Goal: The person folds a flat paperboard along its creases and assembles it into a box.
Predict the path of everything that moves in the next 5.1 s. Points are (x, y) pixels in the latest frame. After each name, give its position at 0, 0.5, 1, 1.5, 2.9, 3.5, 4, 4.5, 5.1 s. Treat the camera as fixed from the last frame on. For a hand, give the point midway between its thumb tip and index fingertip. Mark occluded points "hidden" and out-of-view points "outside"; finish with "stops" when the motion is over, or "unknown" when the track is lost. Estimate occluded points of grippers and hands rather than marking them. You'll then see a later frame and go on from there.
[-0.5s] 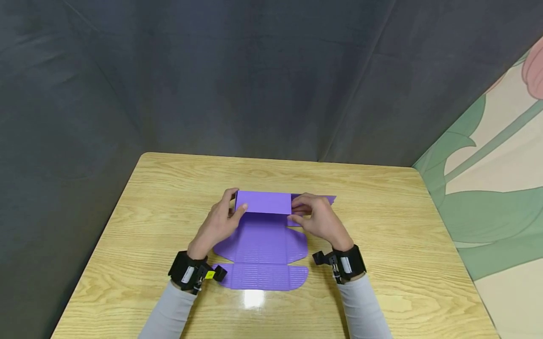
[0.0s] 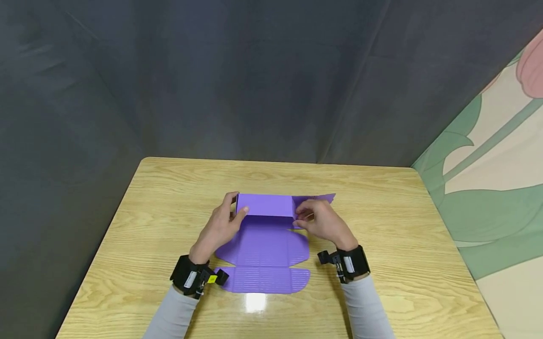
right hand: (300, 221) (294, 223) (295, 223) (302, 223) (297, 215) (298, 209) (306, 201) (310, 201) (308, 205)

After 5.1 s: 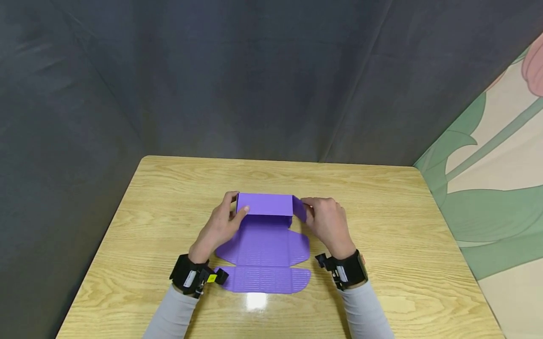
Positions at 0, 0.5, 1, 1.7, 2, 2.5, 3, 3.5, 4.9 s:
right hand: (309, 205) (306, 205) (307, 210) (309, 209) (308, 208) (307, 210) (303, 203) (306, 208) (302, 219)

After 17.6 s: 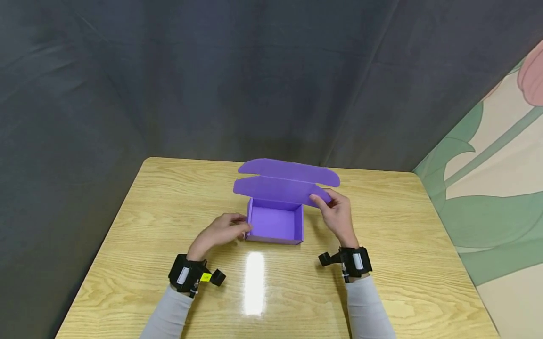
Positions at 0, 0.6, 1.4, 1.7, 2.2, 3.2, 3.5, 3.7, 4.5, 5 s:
purple paperboard box: (277, 207) (275, 211) (273, 211) (273, 211) (272, 212) stops
left hand: (256, 223) (254, 228) (233, 191) (233, 193) (242, 201) (253, 201) (253, 203) (253, 205) (254, 210) (252, 214)
right hand: (319, 197) (312, 200) (326, 195) (325, 197) (320, 201) (309, 204) (308, 207) (308, 209) (305, 217) (305, 219)

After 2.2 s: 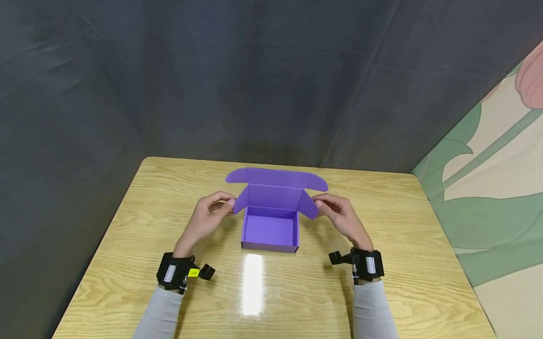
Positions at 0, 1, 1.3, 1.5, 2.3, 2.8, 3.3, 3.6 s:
left hand: (241, 201) (252, 201) (252, 203) (252, 205) (253, 211) (251, 215) (251, 221) (254, 221)
right hand: (319, 202) (308, 204) (308, 208) (307, 210) (304, 217) (304, 220) stops

